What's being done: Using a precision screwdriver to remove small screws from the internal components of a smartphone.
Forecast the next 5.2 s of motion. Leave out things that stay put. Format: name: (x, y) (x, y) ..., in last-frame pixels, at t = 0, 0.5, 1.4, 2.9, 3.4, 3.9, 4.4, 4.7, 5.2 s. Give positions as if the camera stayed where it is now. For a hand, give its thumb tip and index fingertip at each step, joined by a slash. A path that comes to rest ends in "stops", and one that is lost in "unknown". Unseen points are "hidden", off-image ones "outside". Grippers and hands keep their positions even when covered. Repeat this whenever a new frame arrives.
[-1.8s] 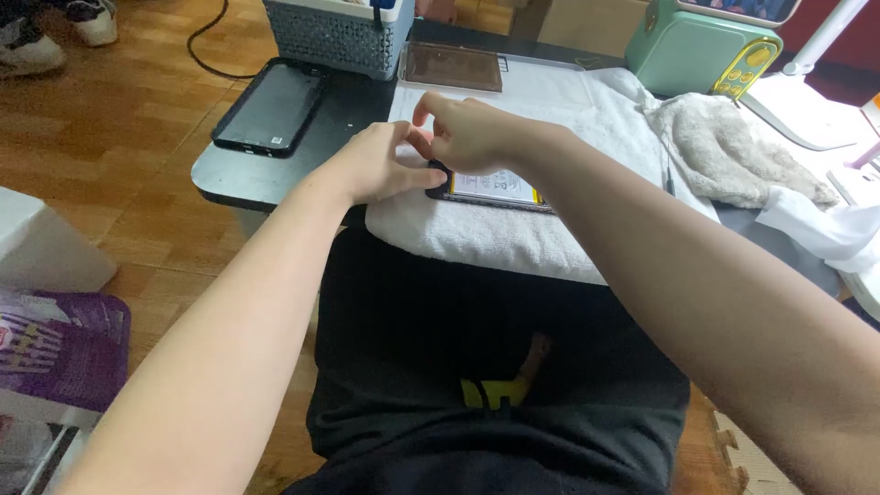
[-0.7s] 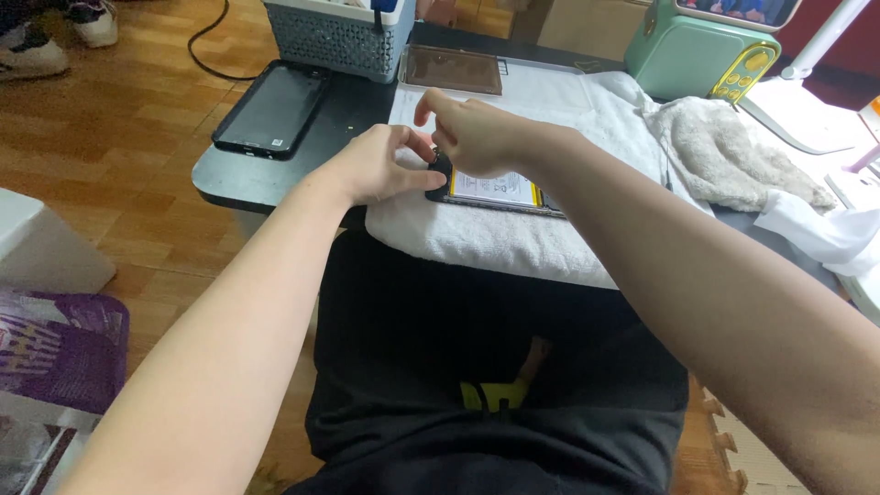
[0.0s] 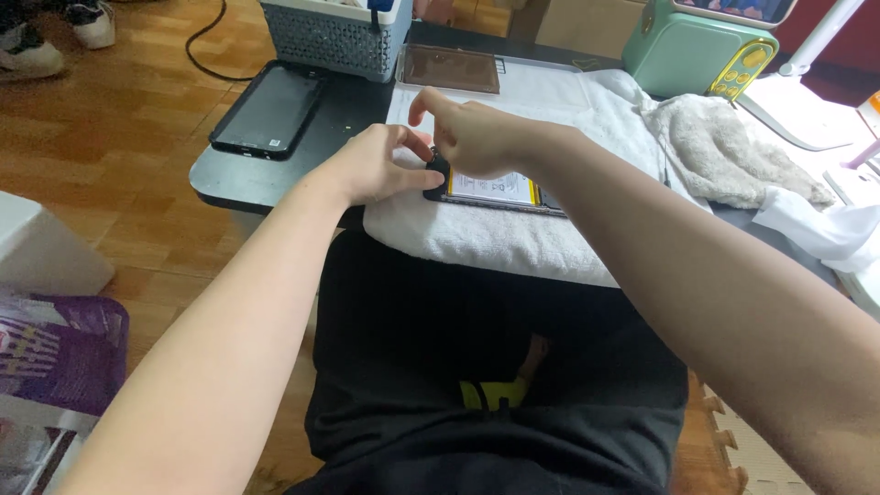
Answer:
thin metal precision screwdriver: (436, 146) (477, 143) (511, 141) (503, 141) (452, 140) (449, 138) (441, 139) (430, 133) (429, 136)
left hand: (442, 178)/(429, 169) (445, 158)/(434, 156) (443, 108)/(443, 101) (466, 71)/(474, 66) (403, 140)/(416, 136) (424, 142)/(432, 144) (424, 150)/(435, 149) (418, 152)/(430, 167) (429, 176)/(435, 152)
right hand: (443, 144)/(413, 127) (490, 138)/(465, 126) (515, 141)/(494, 133) (486, 136)/(498, 126) (443, 125)/(436, 148) (440, 126)/(438, 162) (420, 135)/(435, 152) (423, 135)/(438, 161) (420, 142)/(432, 161)

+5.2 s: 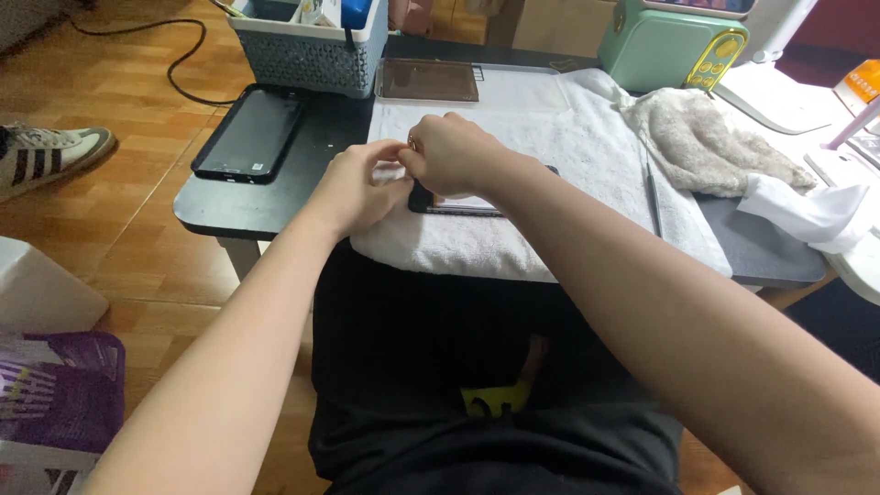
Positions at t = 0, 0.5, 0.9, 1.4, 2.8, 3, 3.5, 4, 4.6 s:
left hand: (415, 187)/(420, 162) (423, 183)/(416, 171) (422, 181)/(422, 173) (421, 182)/(413, 186) (424, 182)/(408, 190) (423, 184)/(405, 191) (417, 187)/(413, 186) (424, 188)/(414, 180) (424, 181)/(423, 175)
right hand: (404, 153)/(418, 171) (403, 156)/(418, 171) (394, 148)/(418, 169) (421, 157)/(427, 173) (402, 151)/(438, 167) (398, 149)/(430, 169) (412, 162)/(424, 174) stops

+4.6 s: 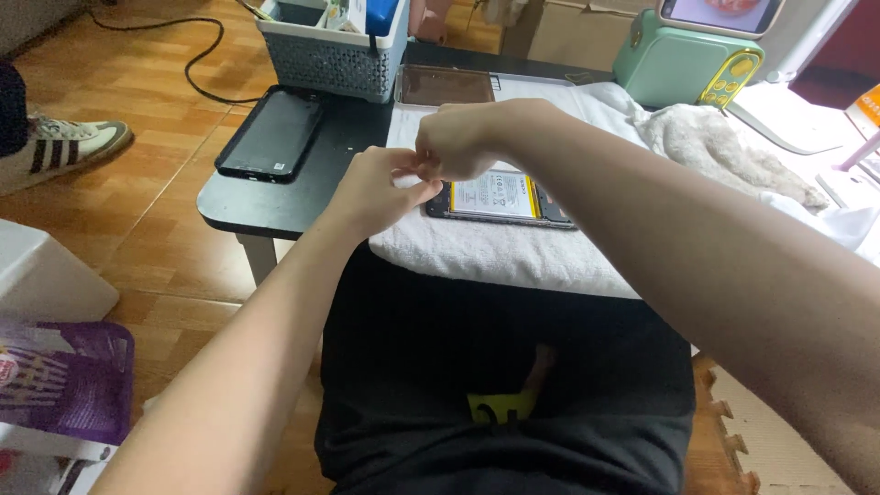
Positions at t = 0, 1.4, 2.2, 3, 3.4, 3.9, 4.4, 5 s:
left hand: (441, 184)/(440, 178) (439, 188)/(427, 187) (441, 187)/(431, 185) (401, 170)/(433, 158) (405, 169)/(430, 156) (401, 170)/(434, 173) (411, 174)/(427, 160) (421, 178)/(430, 159)
right hand: (423, 166)/(436, 175) (435, 165)/(447, 178) (436, 177)/(429, 173) (434, 153)/(438, 172) (429, 153)/(439, 171) (413, 161)/(452, 178) (428, 162)/(432, 175) (430, 164)/(418, 159)

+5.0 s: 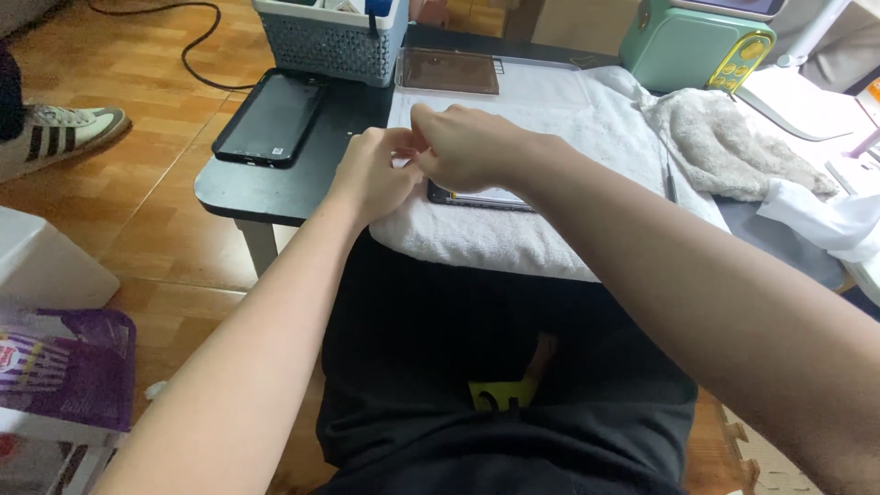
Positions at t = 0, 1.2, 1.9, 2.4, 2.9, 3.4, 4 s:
left hand: (423, 165)/(433, 146) (424, 155)/(424, 153) (421, 159)/(423, 152) (418, 160)/(421, 150) (431, 160)/(431, 156) (429, 177)/(433, 174) (448, 176)/(436, 166)
right hand: (432, 150)/(420, 145) (429, 149)/(413, 125) (431, 148)/(415, 131) (426, 136)/(419, 133) stops

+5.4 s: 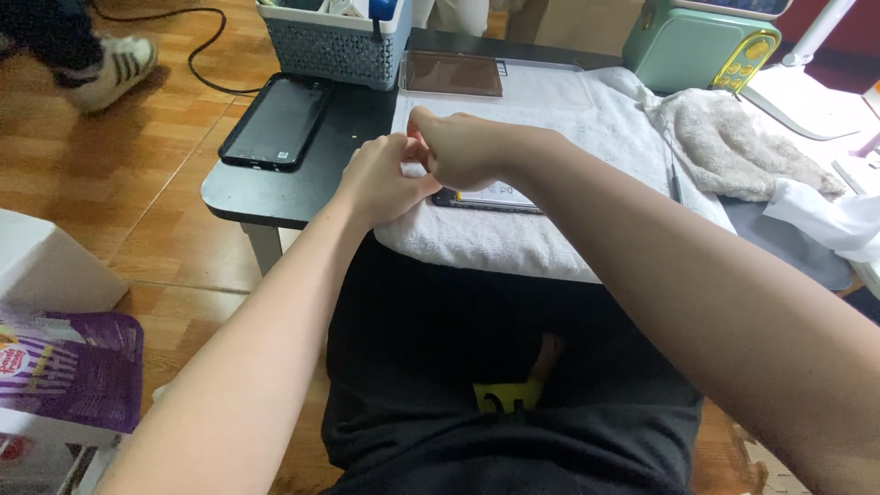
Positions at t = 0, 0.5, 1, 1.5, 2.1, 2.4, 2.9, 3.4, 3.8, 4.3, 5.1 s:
thin metal precision screwdriver: hidden hidden hidden hidden hidden (438, 153) (440, 158) (449, 155) (518, 149) (516, 153) (523, 157)
left hand: (450, 177)/(437, 166) (449, 179)/(440, 169) (441, 173)/(430, 166) (441, 176)/(435, 170) (442, 176)/(436, 174) (435, 175)/(435, 166) (422, 168)/(436, 161) (444, 174)/(441, 173) (444, 167)/(436, 187) (443, 146)/(433, 156) (483, 74)/(485, 68)
right hand: (433, 157)/(421, 139) (433, 157)/(417, 131) (430, 148)/(419, 136) (440, 154)/(420, 135) (442, 157)/(418, 142) (443, 137)/(420, 134) (442, 152)/(422, 134) (457, 154)/(436, 139) (529, 137)/(507, 129) (523, 149)/(499, 137) (529, 151)/(507, 146)

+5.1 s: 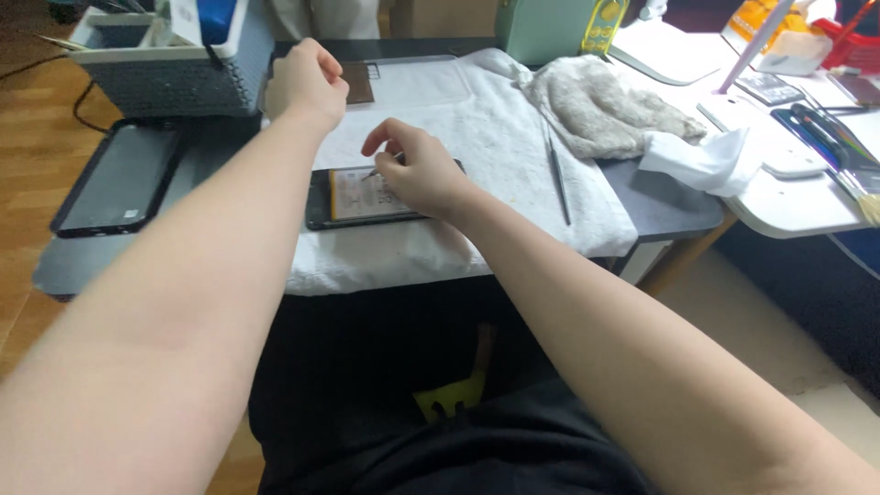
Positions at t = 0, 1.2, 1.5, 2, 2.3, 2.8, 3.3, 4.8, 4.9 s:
thin metal precision screwdriver: (384, 166) (357, 161) (306, 183) (294, 190) (284, 191) (282, 194) (284, 194) hidden hidden
left hand: (337, 81)/(337, 75) (286, 156)/(307, 149) (289, 180)/(303, 171) (298, 186)/(307, 171) (294, 188)/(306, 181) (291, 196)/(305, 177) (293, 191)/(305, 176) (278, 199)/(289, 199) (278, 198)/(289, 200)
right hand: (387, 160)/(365, 158) (347, 154)/(345, 173) (290, 187)/(297, 201) (272, 202)/(297, 211) (275, 200)/(298, 213) (286, 204)/(306, 217) (284, 193)/(320, 209) (298, 207)/(267, 191) (297, 210)/(264, 192)

